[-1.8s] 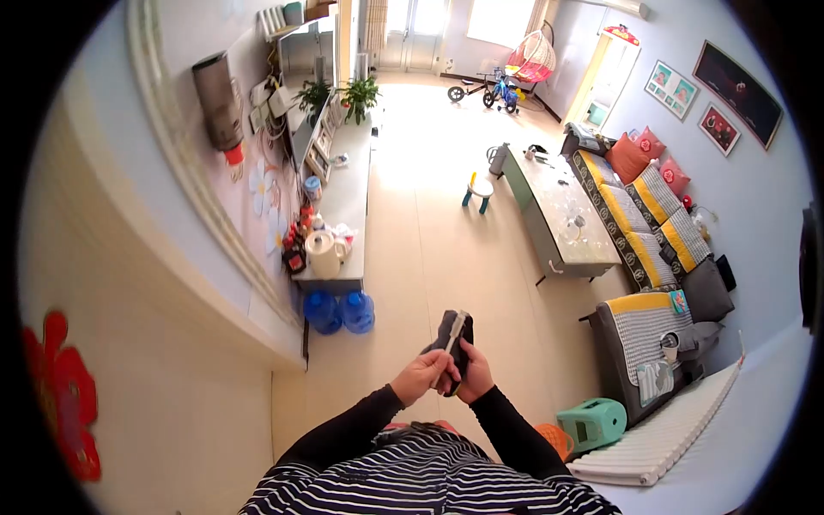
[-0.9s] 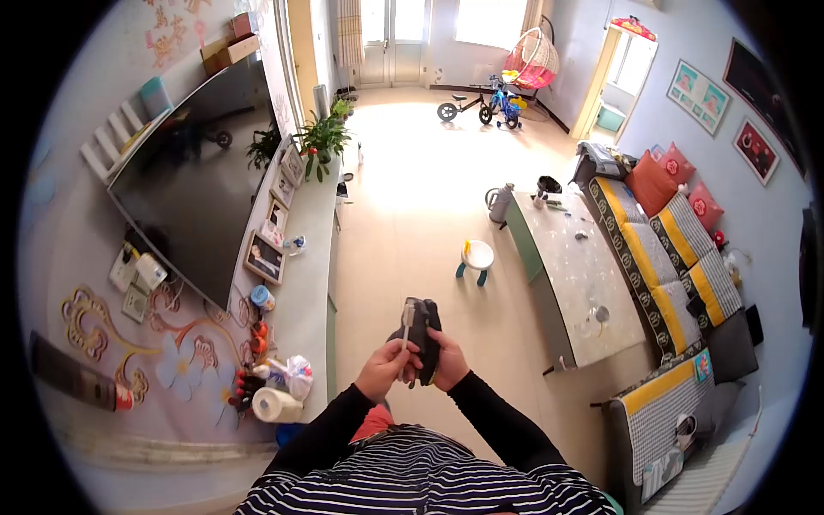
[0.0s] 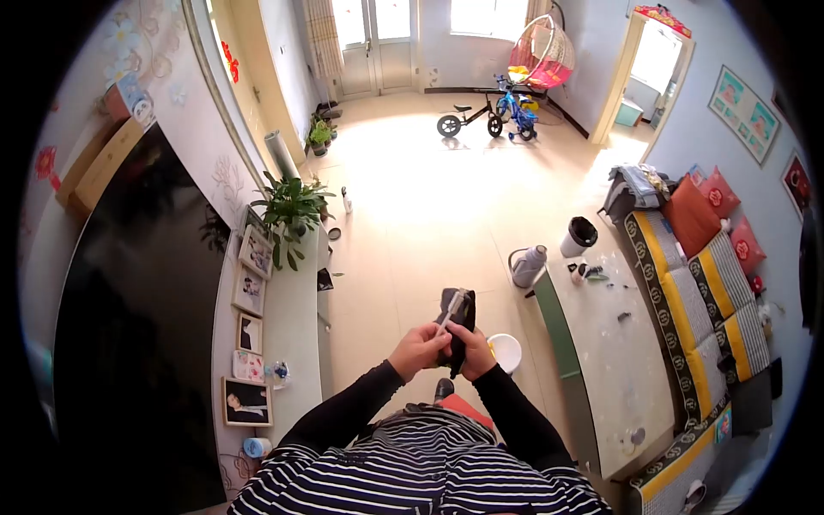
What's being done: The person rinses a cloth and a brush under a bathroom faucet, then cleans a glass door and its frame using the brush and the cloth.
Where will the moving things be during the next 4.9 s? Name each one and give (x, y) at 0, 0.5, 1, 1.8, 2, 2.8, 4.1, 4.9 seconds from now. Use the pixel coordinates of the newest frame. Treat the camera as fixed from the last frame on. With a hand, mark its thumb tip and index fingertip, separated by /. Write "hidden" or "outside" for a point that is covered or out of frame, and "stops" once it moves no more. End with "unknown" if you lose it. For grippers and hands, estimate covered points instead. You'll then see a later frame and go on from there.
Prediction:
small white cleaning brush: (445, 319) (365, 180) (391, 114) (367, 71) (377, 63) (372, 51) (386, 38) (399, 29)
gray and yellow-green cloth: (458, 328) (392, 180) (406, 119) (377, 72) (386, 64) (378, 51) (401, 38) (408, 37)
left hand: (449, 331)/(449, 341) (380, 182)/(382, 195) (398, 116)/(393, 124) (373, 73)/(371, 73) (381, 64)/(380, 65) (376, 52)/(374, 52) (385, 39)/(385, 39) (400, 30)/(400, 30)
right hand: (452, 323)/(445, 325) (391, 177)/(387, 183) (411, 113)/(406, 118) (377, 70)/(375, 73) (387, 62)/(385, 65) (379, 48)/(376, 51) (401, 37)/(401, 38) (409, 35)/(409, 37)

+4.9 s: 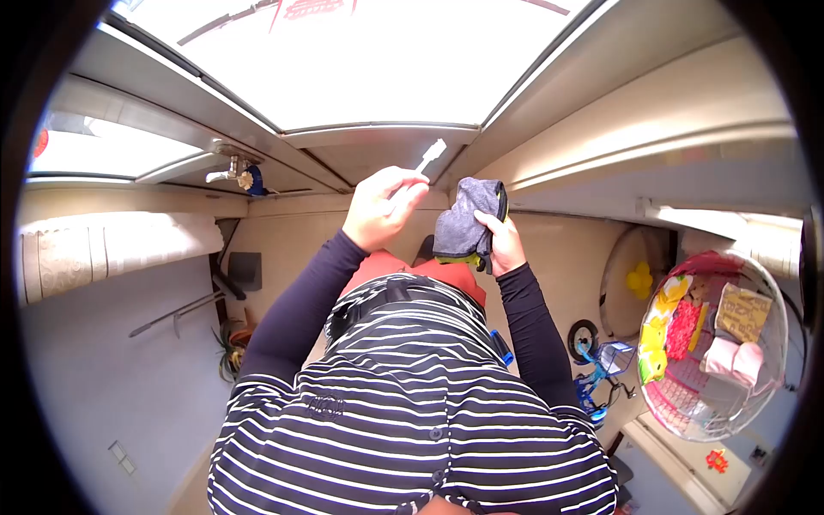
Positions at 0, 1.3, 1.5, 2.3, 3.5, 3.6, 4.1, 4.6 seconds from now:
small white cleaning brush: (415, 173) (453, 153) (448, 142) (385, 137) (281, 163) (275, 157) (273, 165) (277, 176)
gray and yellow-green cloth: (469, 224) (485, 202) (481, 200) (466, 197) (449, 195) (447, 194) stops
left hand: (422, 190)/(425, 179) (460, 159)/(463, 149) (453, 149)/(455, 138) (391, 144)/(392, 135) (292, 158)/(293, 152) (283, 158)/(285, 154) (280, 168)/(280, 162) (284, 176)/(281, 167)
right hand: (480, 212)/(473, 198) (496, 191)/(487, 184) (493, 187)/(485, 182) (478, 180)/(469, 170) (458, 177)/(445, 165) stops

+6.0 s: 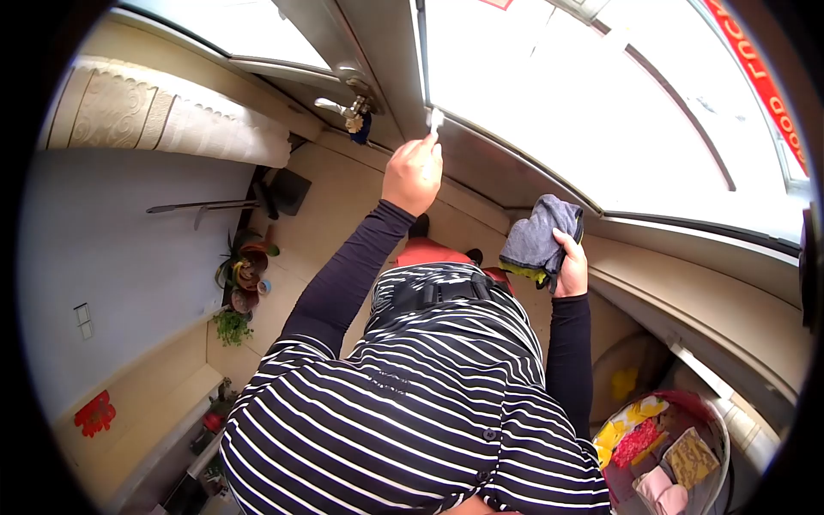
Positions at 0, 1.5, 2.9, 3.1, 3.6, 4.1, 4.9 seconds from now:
small white cleaning brush: (433, 135) (551, 185) (544, 190) (545, 185) (546, 185) (527, 196) (380, 148)
gray and yellow-green cloth: (541, 241) (541, 249) (538, 258) (540, 256) (539, 255) (542, 252) (555, 185)
left hand: (439, 149)/(436, 135) (553, 191)/(556, 188) (540, 204)/(547, 195) (538, 198)/(547, 190) (537, 200)/(544, 193) (524, 206)/(531, 200) (371, 152)/(384, 150)
right hand: (556, 232)/(551, 218) (556, 241)/(551, 229) (554, 254)/(549, 245) (555, 253)/(550, 242) (555, 252)/(550, 240) (553, 251)/(558, 240) (536, 188)/(563, 186)

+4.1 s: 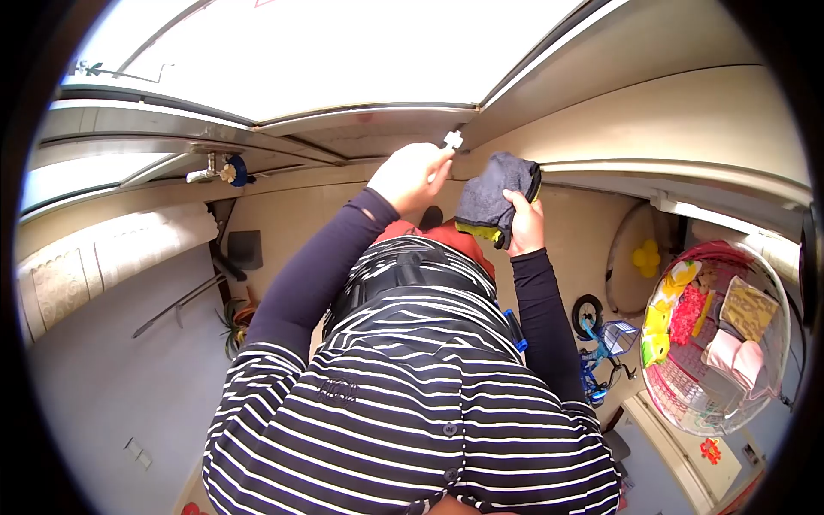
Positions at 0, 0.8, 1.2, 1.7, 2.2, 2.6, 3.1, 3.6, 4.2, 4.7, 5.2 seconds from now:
small white cleaning brush: (444, 153) (261, 202) (237, 207) (241, 196) (234, 195) (237, 186) (221, 184) (152, 205) (117, 243) (96, 263) (109, 261)
gray and yellow-green cloth: (496, 198) (475, 117) (465, 155) (441, 137) (446, 122) (449, 117) (233, 162) (351, 120) (229, 169) (250, 161) (188, 190)
left hand: (446, 167)/(452, 155) (256, 213)/(265, 202) (231, 215)/(242, 205) (233, 208)/(245, 195) (227, 205)/(239, 190) (232, 199)/(244, 183) (214, 199)/(226, 179) (146, 224)/(154, 198) (114, 255)/(117, 238) (96, 276)/(96, 260) (102, 278)/(106, 258)
right hand: (508, 192)/(507, 176) (455, 131)/(485, 114) (470, 149)/(491, 144) (435, 137)/(448, 136) (432, 121)/(460, 112) (433, 122)/(454, 117) (248, 185)/(247, 173) (326, 126)/(365, 111) (234, 159)/(235, 144) (253, 142)/(261, 138) (194, 188)/(186, 154)

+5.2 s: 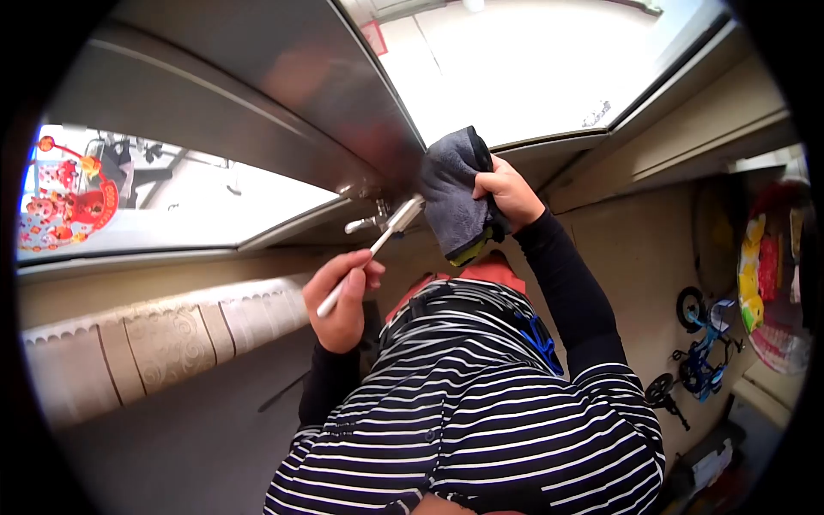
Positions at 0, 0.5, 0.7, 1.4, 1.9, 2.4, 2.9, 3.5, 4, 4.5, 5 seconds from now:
small white cleaning brush: (372, 252) (417, 245) (418, 229) (478, 245) (388, 264) (380, 274) (377, 282) (415, 273) (375, 305) (350, 326) (348, 343)
gray and yellow-green cloth: (460, 193) (484, 206) (487, 209) (509, 190) (508, 190) (458, 261) (443, 293) (461, 283) (432, 184) hidden (412, 67)
left hand: (356, 273)/(364, 251) (404, 251)/(413, 240) (392, 228)/(409, 224) (474, 280)/(494, 252) (388, 257)/(381, 261) (402, 268)/(398, 221) (405, 289)/(397, 260) (435, 276)/(421, 258) (396, 295)/(376, 283) (367, 312)/(349, 304) (363, 329)/(351, 325)
right hand: (475, 188)/(452, 164) (507, 205)/(478, 179) (514, 205)/(484, 182) (525, 194)/(502, 168) (537, 199)/(506, 158) (495, 245)/(464, 251) (459, 277)/(448, 268) (465, 275)/(455, 259) (435, 162)/(431, 162) unknown

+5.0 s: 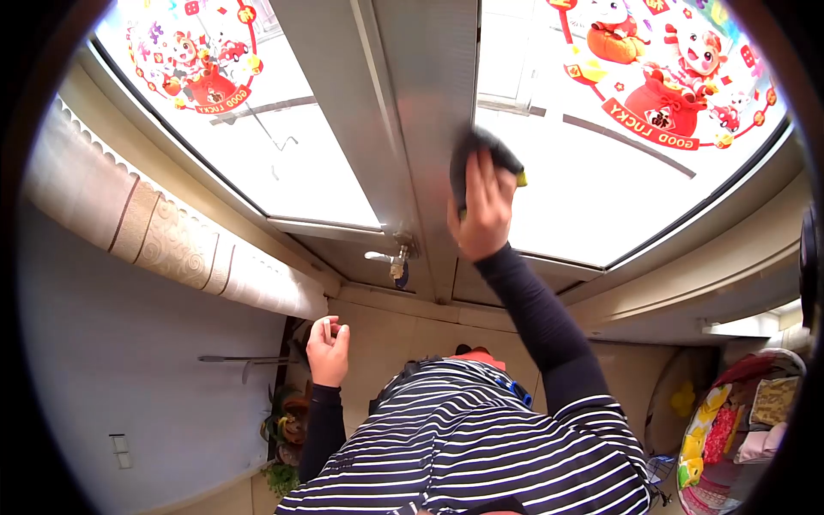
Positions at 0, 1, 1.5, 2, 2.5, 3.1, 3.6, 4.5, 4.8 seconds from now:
small white cleaning brush: (327, 331) (350, 325) (331, 332) (333, 320) (314, 324) (310, 332) (300, 360) (308, 338) (313, 363)
gray and yellow-green cloth: (482, 161) hidden (421, 5) hidden outside (395, 132) (430, 208) (433, 220) (446, 239)
left hand: (345, 326)/(337, 319) (348, 310)/(355, 305) (334, 320)/(340, 314) (336, 309)/(344, 307) (317, 314)/(326, 313) (309, 320)/(318, 317) (301, 351)/(307, 344) (310, 332)/(316, 327) (314, 356)/(319, 351)

